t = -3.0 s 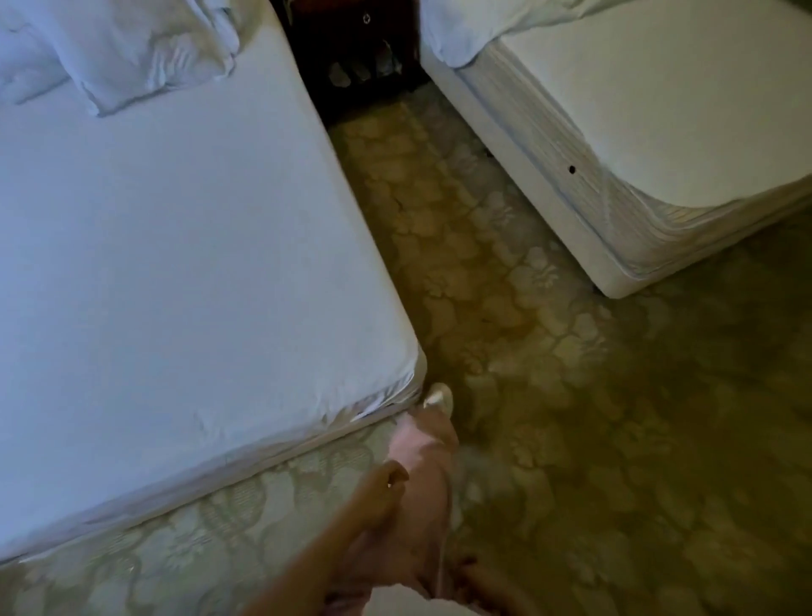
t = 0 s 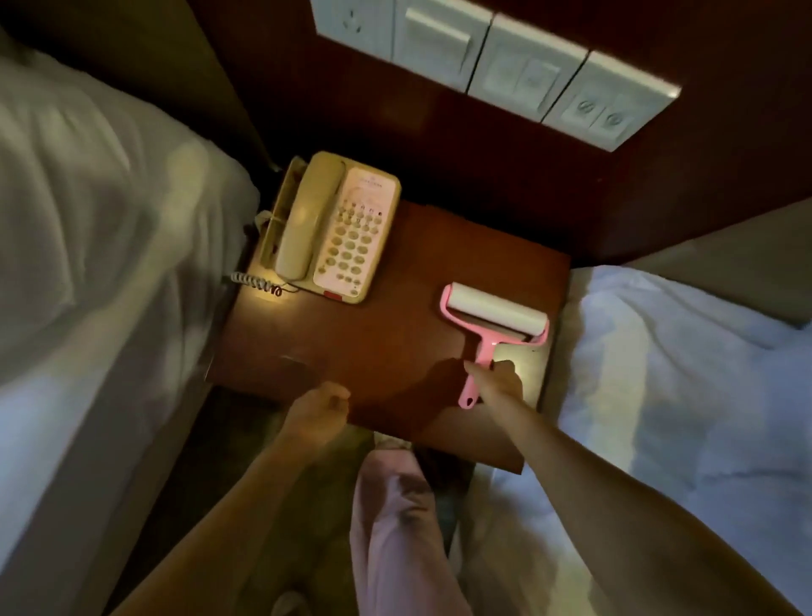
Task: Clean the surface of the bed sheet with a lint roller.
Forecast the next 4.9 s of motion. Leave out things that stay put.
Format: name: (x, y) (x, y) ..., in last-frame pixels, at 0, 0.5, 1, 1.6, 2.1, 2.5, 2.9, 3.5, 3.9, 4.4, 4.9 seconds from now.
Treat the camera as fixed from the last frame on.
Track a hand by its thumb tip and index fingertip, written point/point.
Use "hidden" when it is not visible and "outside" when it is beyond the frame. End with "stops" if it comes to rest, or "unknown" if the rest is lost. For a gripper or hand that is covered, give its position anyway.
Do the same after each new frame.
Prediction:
pink lint roller: (492, 328) (491, 326) (161, 483) outside outside outside outside outside outside outside outside
left hand: (340, 400)/(346, 399) (208, 568)/(219, 560) outside outside outside outside outside outside outside outside outside
right hand: (471, 360)/(489, 370) (485, 349)/(493, 354) (178, 524)/(186, 528) outside outside outside outside outside outside outside outside

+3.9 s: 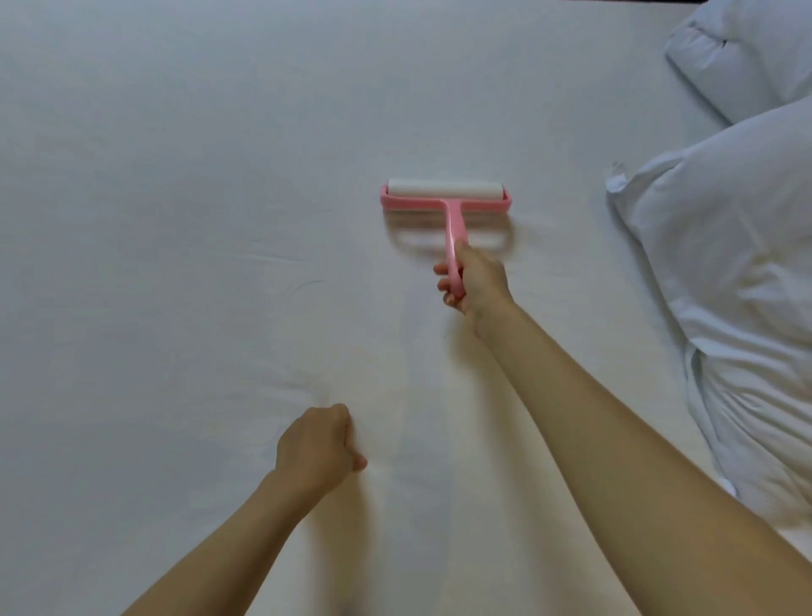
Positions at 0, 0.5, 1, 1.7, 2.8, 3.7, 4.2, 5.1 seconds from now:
pink lint roller: (449, 201) (491, 508) (580, 306) (599, 496) (282, 293) (291, 330) outside outside
left hand: (360, 449)/(341, 437) (348, 489)/(339, 508) (412, 543)/(408, 563) outside (143, 461)/(152, 484) (173, 464)/(157, 484) (214, 584)/(201, 613) (201, 601)/outside
right hand: (454, 244)/(443, 255) outside (598, 326)/(574, 348) (630, 592)/(604, 608) (315, 335)/(303, 360) (318, 385)/(300, 415) outside outside

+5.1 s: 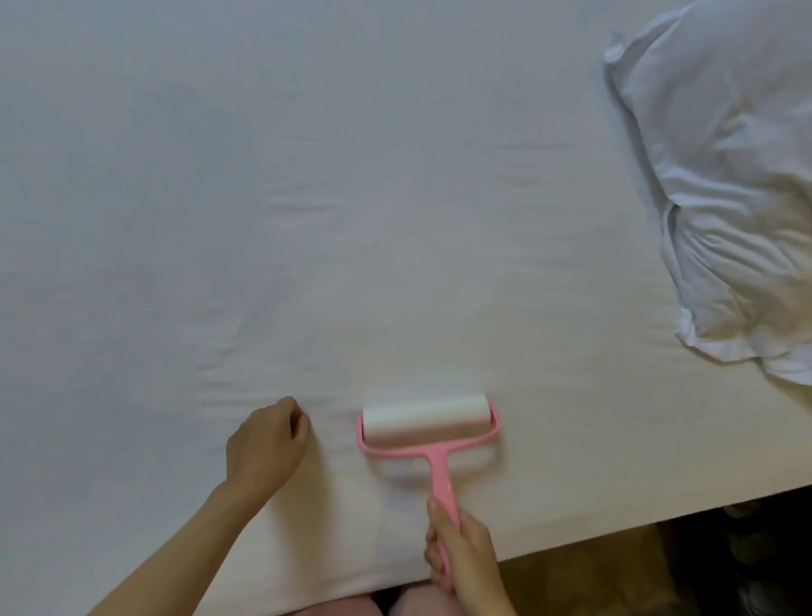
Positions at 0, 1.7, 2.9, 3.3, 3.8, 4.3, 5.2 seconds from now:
pink lint roller: (430, 437) (234, 336) (16, 262) (131, 405) outside outside outside
left hand: (294, 412)/(292, 428) (126, 367)/(133, 381) (75, 505)/(86, 518) outside outside outside outside
right hand: (415, 491)/(425, 532) (232, 358)/(256, 393) (41, 282)/(72, 326) (154, 469)/(146, 503) outside outside outside

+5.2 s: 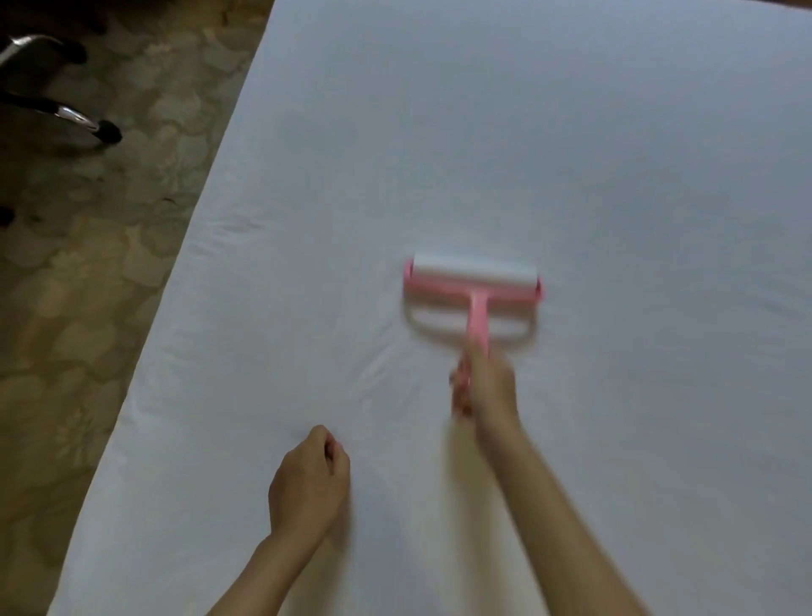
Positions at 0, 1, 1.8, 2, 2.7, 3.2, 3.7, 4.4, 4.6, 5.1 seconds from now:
pink lint roller: (476, 286) (466, 421) outside outside outside outside outside outside outside outside
left hand: (328, 442)/(330, 458) outside outside outside (701, 591)/(704, 605) (659, 527)/(667, 542) (522, 589)/(531, 603) outside outside outside
right hand: (469, 328)/(464, 359) (468, 477)/(459, 512) outside outside outside outside outside outside outside outside

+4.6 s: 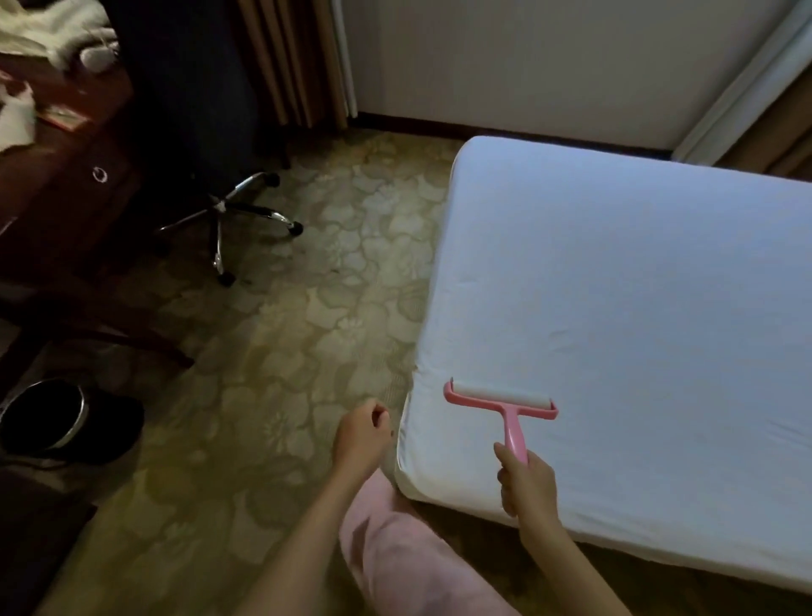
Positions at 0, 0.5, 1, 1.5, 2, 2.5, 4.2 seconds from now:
pink lint roller: (504, 403) (455, 216) (430, 104) (482, 64) (569, 27) (639, 39) (659, 193)
left hand: (382, 412)/(388, 422) (368, 228)/(371, 232) (359, 147)/(362, 148) (409, 90)/(412, 91) (529, 34)/(523, 42) (636, 47)/(631, 57) (688, 199)/(685, 194)
right hand: (496, 444)/(496, 461) (439, 249)/(440, 258) (416, 122)/(415, 118) (469, 73)/(470, 67) (552, 32)/(552, 27) (619, 36)/(617, 28) (660, 172)/(660, 160)

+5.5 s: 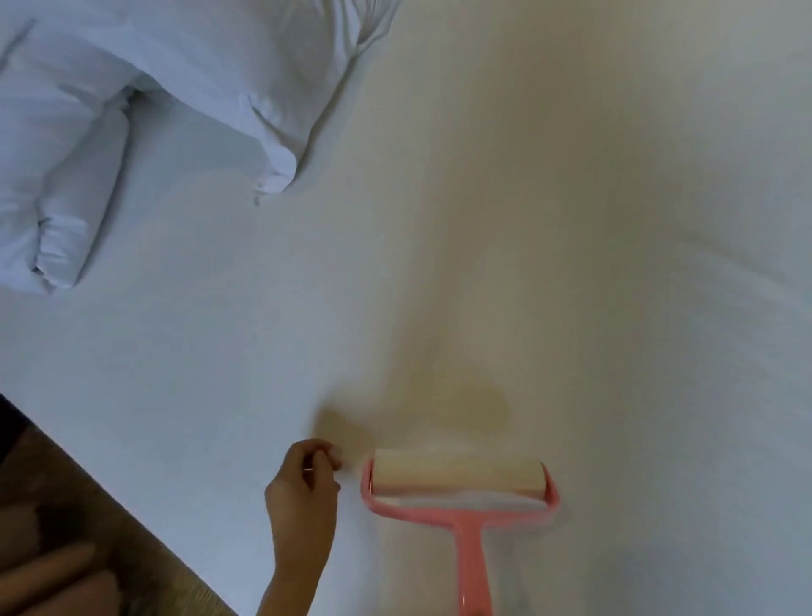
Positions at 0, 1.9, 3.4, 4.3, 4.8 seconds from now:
pink lint roller: hidden (330, 372) (488, 474) (584, 527) outside

